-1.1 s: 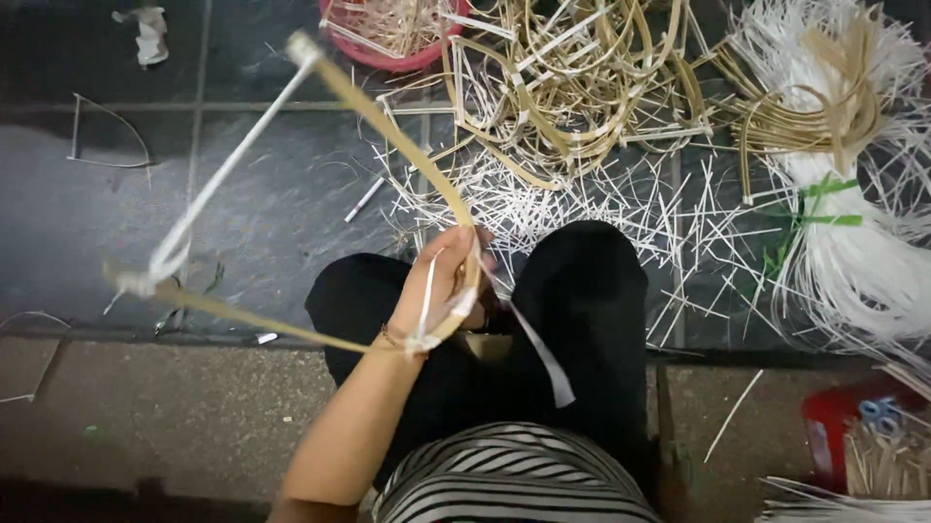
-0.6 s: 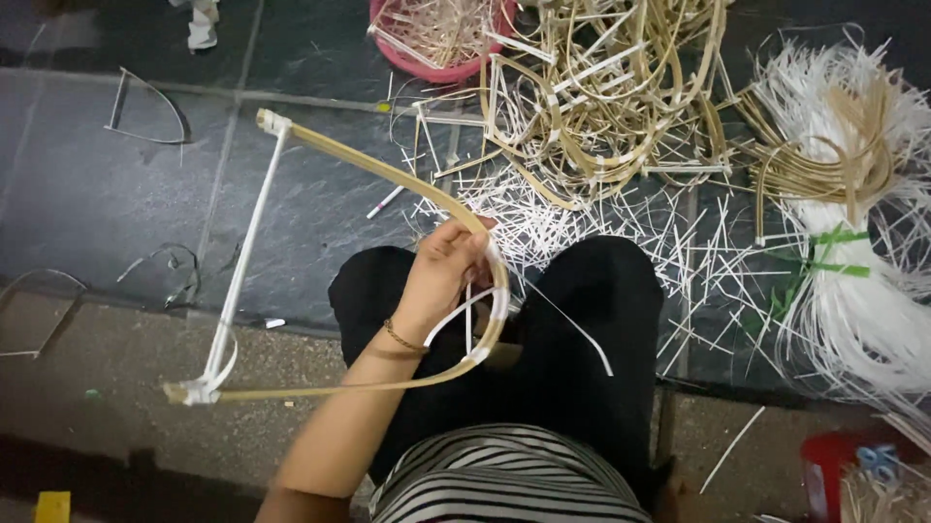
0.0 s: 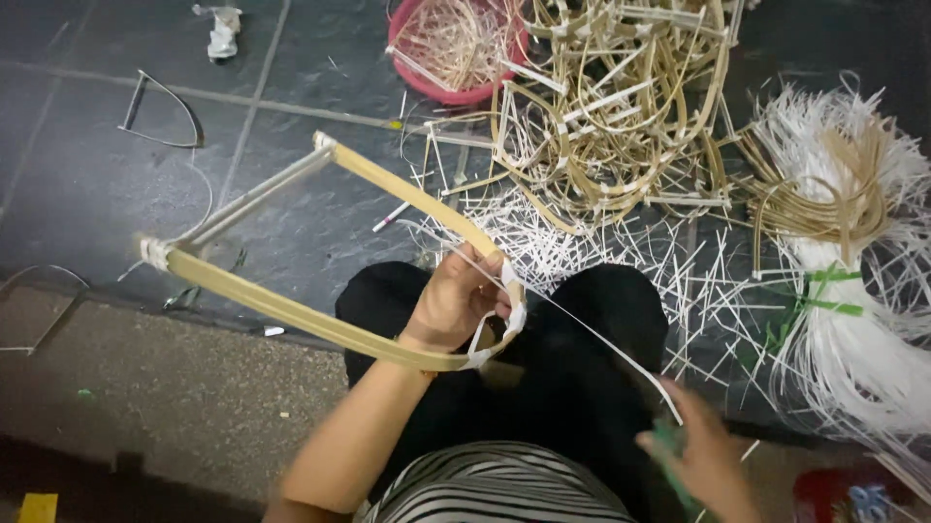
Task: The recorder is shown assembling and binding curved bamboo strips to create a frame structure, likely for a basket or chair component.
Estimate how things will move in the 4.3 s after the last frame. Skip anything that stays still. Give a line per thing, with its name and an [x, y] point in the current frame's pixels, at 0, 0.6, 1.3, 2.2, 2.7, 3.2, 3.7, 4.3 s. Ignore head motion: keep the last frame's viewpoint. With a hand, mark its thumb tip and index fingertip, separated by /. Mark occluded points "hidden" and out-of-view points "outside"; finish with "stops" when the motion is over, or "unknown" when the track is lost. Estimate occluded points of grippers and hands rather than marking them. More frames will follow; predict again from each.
curved bamboo frame with white crossbars: [364, 261] [358, 265] [420, 276] [503, 293] [507, 186] [441, 268] [381, 299] [414, 297]
green-handled scissors: [663, 443] [603, 396] [607, 350] [664, 392] [669, 466] [647, 380] [628, 361] [583, 367]
left hand: [498, 257]/[502, 263] [490, 271]/[494, 272] [505, 260]/[501, 269] [479, 248]/[486, 230] [424, 216]/[418, 192] [377, 204]/[375, 208] [371, 195]/[369, 189] [408, 211]/[407, 206]
right hand: [641, 437]/[663, 380] [575, 401]/[595, 341] [609, 376]/[621, 325] [630, 393]/[654, 359] [659, 511]/[669, 498] [631, 409]/[624, 345] [624, 405]/[601, 328] [592, 408]/[578, 346]

